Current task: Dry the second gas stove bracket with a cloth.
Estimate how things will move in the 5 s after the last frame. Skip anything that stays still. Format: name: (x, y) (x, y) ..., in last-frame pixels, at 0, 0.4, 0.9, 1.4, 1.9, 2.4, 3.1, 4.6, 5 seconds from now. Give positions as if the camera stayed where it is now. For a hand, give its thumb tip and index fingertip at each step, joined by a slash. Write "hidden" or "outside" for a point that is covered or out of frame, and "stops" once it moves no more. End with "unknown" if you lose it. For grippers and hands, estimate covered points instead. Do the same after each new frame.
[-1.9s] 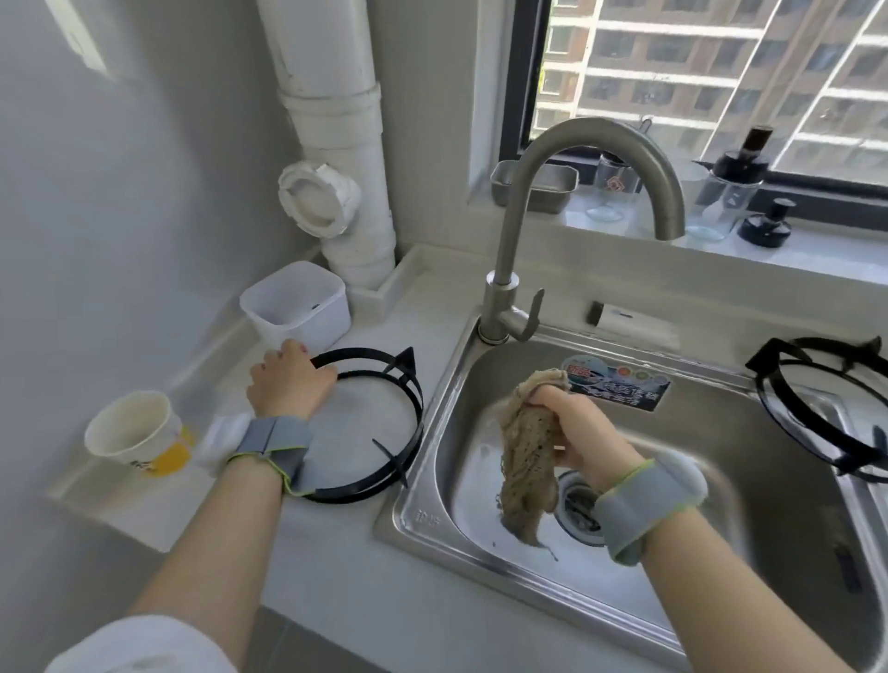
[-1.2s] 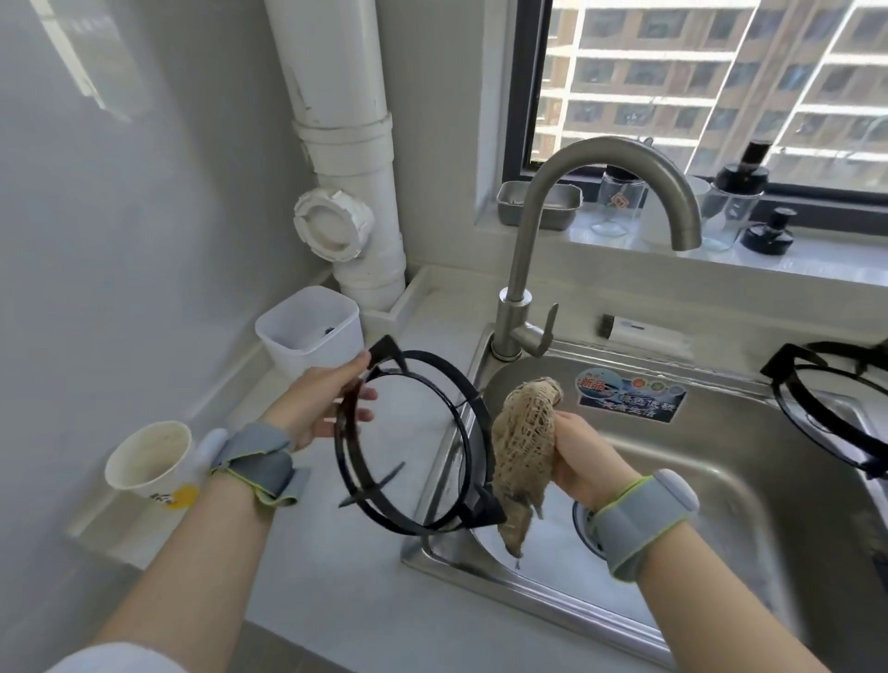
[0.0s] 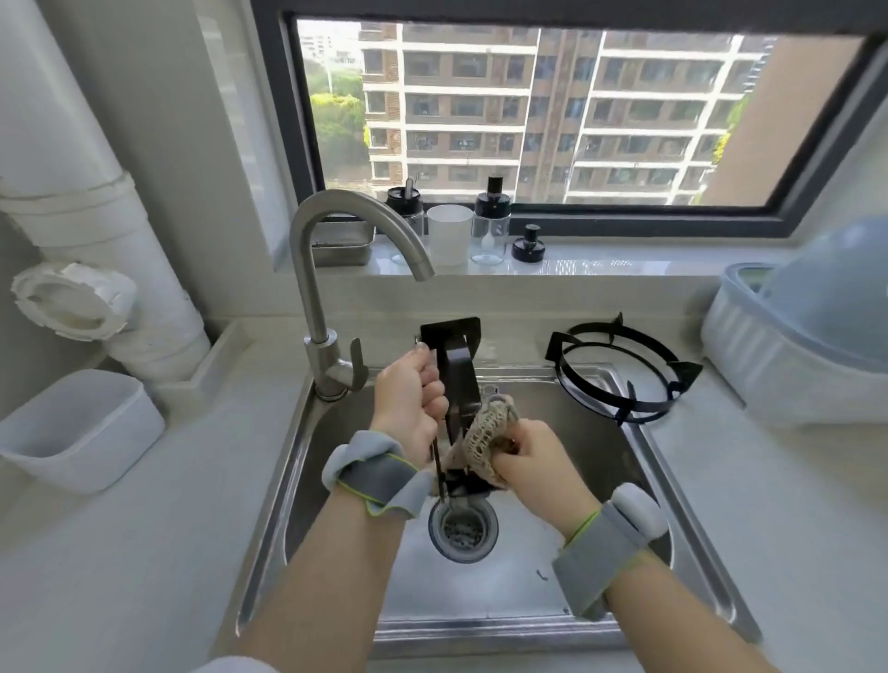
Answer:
black gas stove bracket: (458, 402) (452, 418) (465, 441) (469, 465) (448, 445) (448, 443) (414, 455) (467, 448) (452, 443)
beige knitted cloth: (484, 437) (479, 441) (501, 422) (495, 397) (467, 439) (530, 417) (442, 443) (504, 421) (493, 410)
left hand: (423, 347)/(420, 360) (415, 360)/(413, 372) (447, 368)/(449, 383) (421, 352)/(444, 405) (418, 369)/(422, 375) (413, 365)/(414, 371) (412, 366)/(413, 366) (447, 375)/(443, 385) (425, 364)/(436, 384)
right hand: (488, 457)/(468, 452) (477, 456)/(466, 446) (489, 389)/(472, 389) (463, 385)/(457, 380) (464, 452)/(447, 445) (515, 393)/(508, 408) (451, 455)/(447, 445) (521, 380)/(514, 384) unknown

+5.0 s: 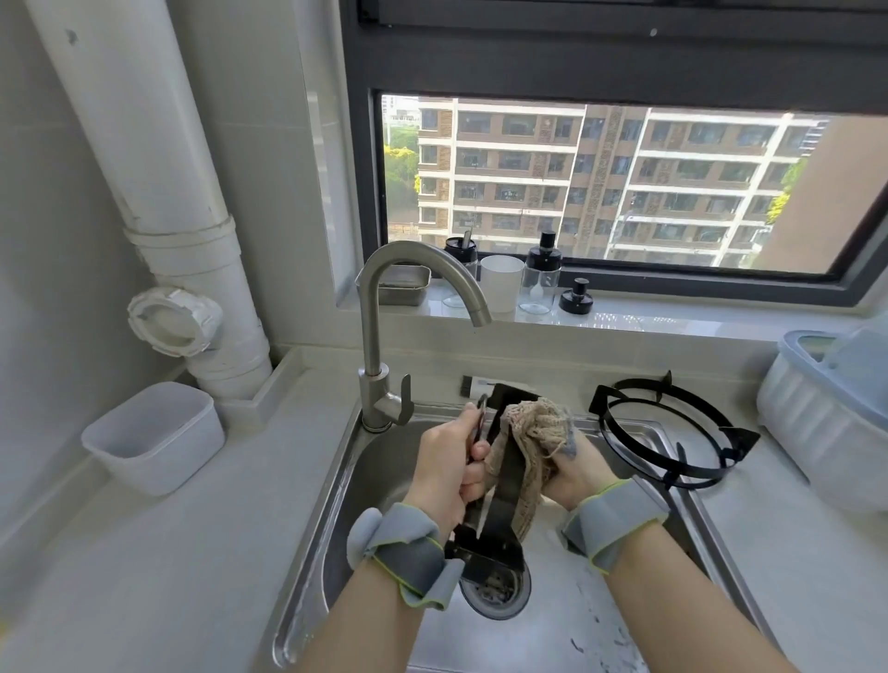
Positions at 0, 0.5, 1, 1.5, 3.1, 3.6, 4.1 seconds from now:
black gas stove bracket: (499, 486) (493, 485) (499, 501) (495, 499) (566, 511) (557, 502) (537, 483)
beige knitted cloth: (541, 457) (529, 442) (517, 427) (517, 434) (594, 476) (618, 466) (642, 456)
left hand: (477, 405)/(487, 425) (470, 402)/(484, 420) (488, 428)/(482, 436) (490, 411)/(478, 435) (549, 431)/(563, 439) (539, 437)/(555, 443) (521, 427)/(536, 438)

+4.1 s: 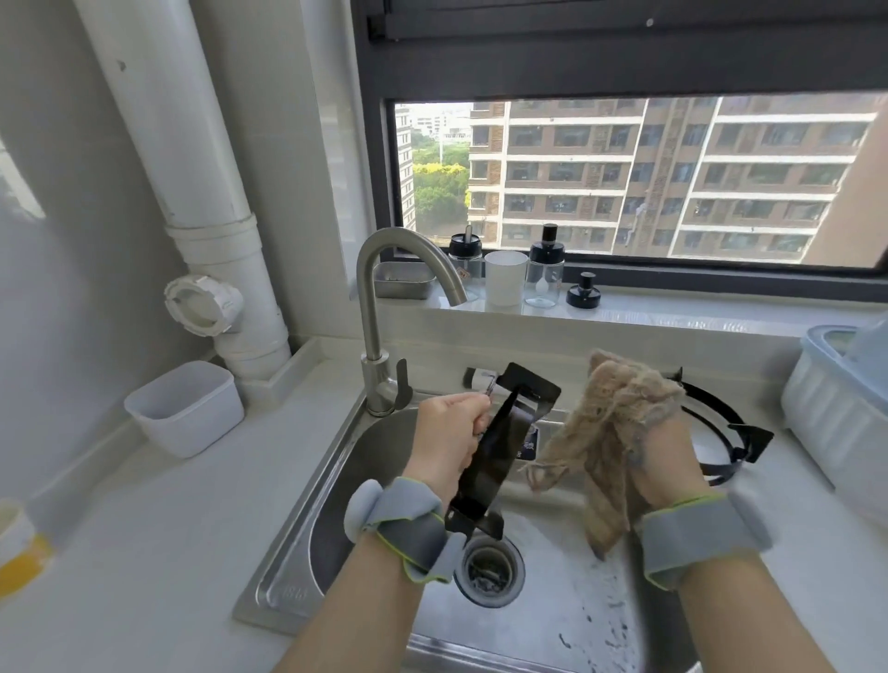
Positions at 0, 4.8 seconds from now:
beige knitted cloth: (608, 433) (567, 381)
left hand: (485, 399)/(495, 408) (495, 396)/(508, 389)
right hand: (596, 389)/(582, 372) (562, 369)/(547, 385)

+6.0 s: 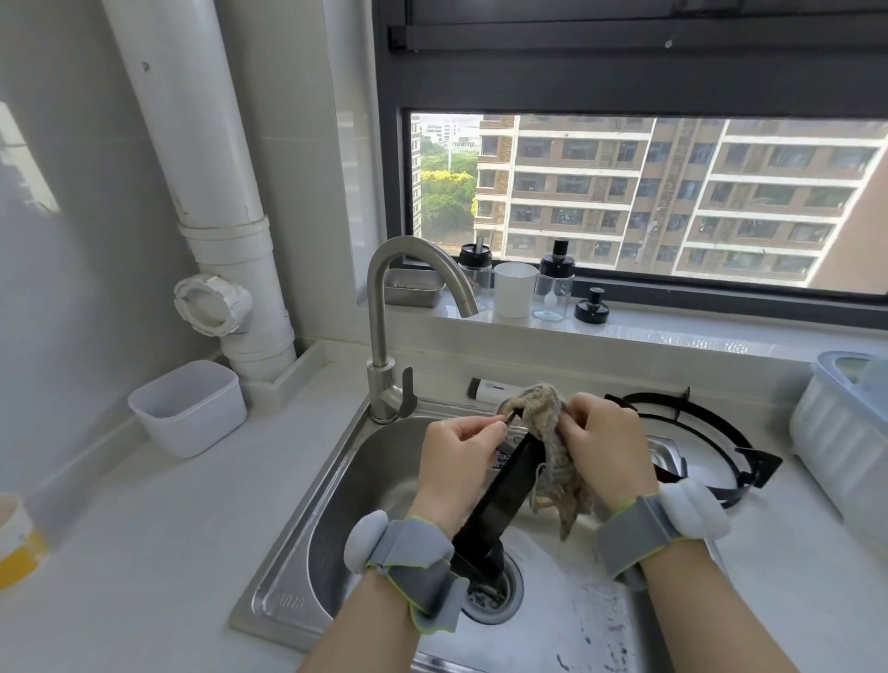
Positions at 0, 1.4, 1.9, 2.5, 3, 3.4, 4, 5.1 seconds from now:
black gas stove bracket: (505, 493) (477, 514) (480, 485) (494, 498) (511, 474) (507, 478) (508, 475) (518, 478)
beige knitted cloth: (551, 451) (573, 454) (526, 485) (519, 495) (544, 465) (532, 461) (553, 391) (569, 442)
left hand: (499, 425)/(512, 419) (453, 389)/(476, 450) (477, 424)/(470, 452) (480, 395)/(492, 419) (509, 418)/(527, 402) (488, 408)/(494, 398) (500, 411)/(506, 398) (505, 421)/(511, 406)
right hand: (553, 407)/(567, 436) (620, 378)/(588, 382) (512, 414)/(494, 416) (479, 481)/(481, 461) (535, 403)/(520, 417) (508, 406)/(497, 412) (552, 397)/(528, 381) (563, 399)/(570, 425)

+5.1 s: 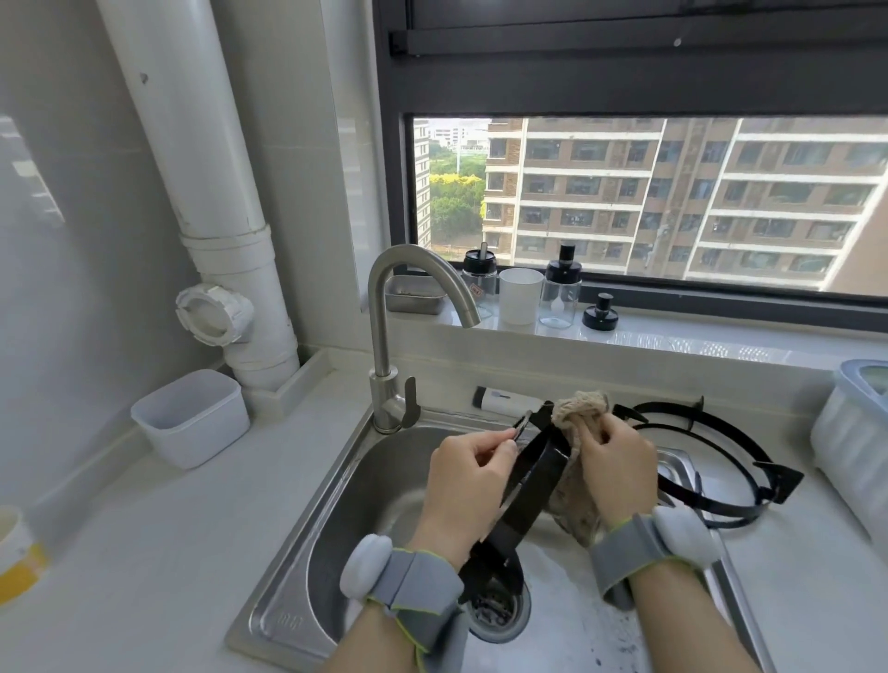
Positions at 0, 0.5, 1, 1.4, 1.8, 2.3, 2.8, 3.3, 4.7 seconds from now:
black gas stove bracket: (522, 497) (511, 506) (492, 503) (501, 484) (500, 500) (513, 499) (515, 472) (487, 505) (484, 486)
beige knitted cloth: (576, 458) (573, 449) (577, 462) (560, 473) (536, 476) (554, 490) (581, 450) (525, 461) (547, 437)
left hand: (507, 436)/(514, 421) (491, 421)/(512, 458) (467, 416)/(488, 427) (482, 424)/(490, 440) (482, 417)/(498, 428) (505, 408)/(518, 401) (499, 407)/(509, 391) (472, 412)/(483, 401) (479, 415)/(493, 401)
right hand: (569, 412)/(577, 439) (562, 439)/(559, 425) (610, 417)/(575, 420) (559, 412)/(536, 443) (499, 481)/(496, 456) (518, 439)/(511, 430) (590, 376)/(546, 404) (499, 412)/(491, 428) (503, 410)/(533, 410)

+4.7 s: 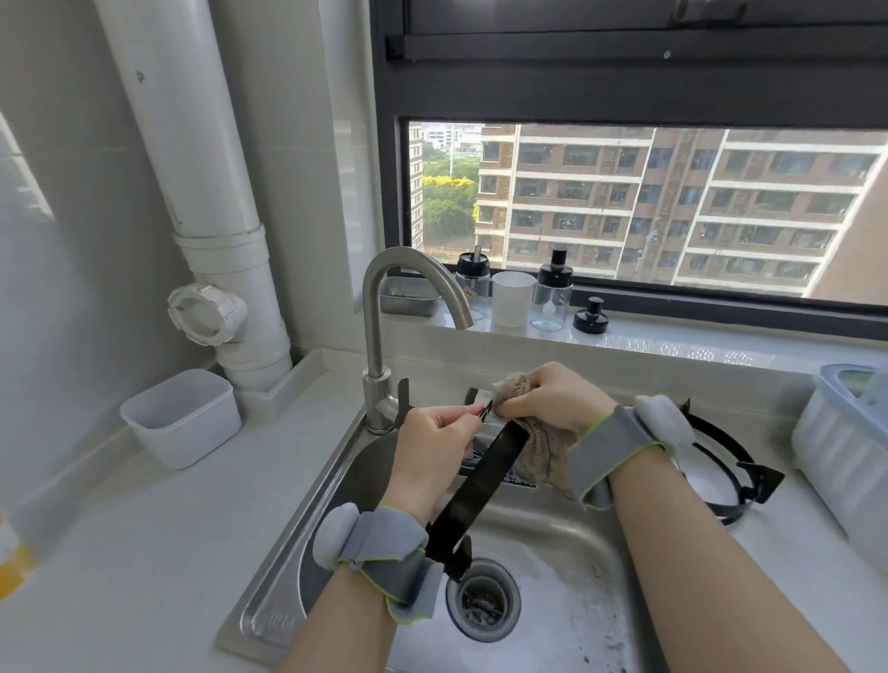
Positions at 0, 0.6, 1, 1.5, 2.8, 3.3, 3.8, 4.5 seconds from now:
black gas stove bracket: (476, 486) (480, 478) (482, 474) (489, 500) (512, 506) (504, 464) (497, 476) (517, 495)
beige knitted cloth: (538, 437) (524, 424) (536, 450) (533, 443) (543, 499) (540, 467) (612, 452) (571, 426)
left hand: (472, 415)/(485, 402) (473, 418)/(487, 398) (471, 415)/(487, 399) (463, 401)/(480, 431) (495, 396)/(524, 416) (486, 383)/(510, 397) (471, 405)/(497, 416) (506, 421)/(523, 453)
right hand: (495, 411)/(525, 410) (508, 392)/(509, 399) (531, 396)/(531, 405) (525, 417)/(531, 425) (499, 470)/(498, 462) (518, 420)/(500, 423) (671, 408)/(609, 398) (541, 391)/(561, 417)

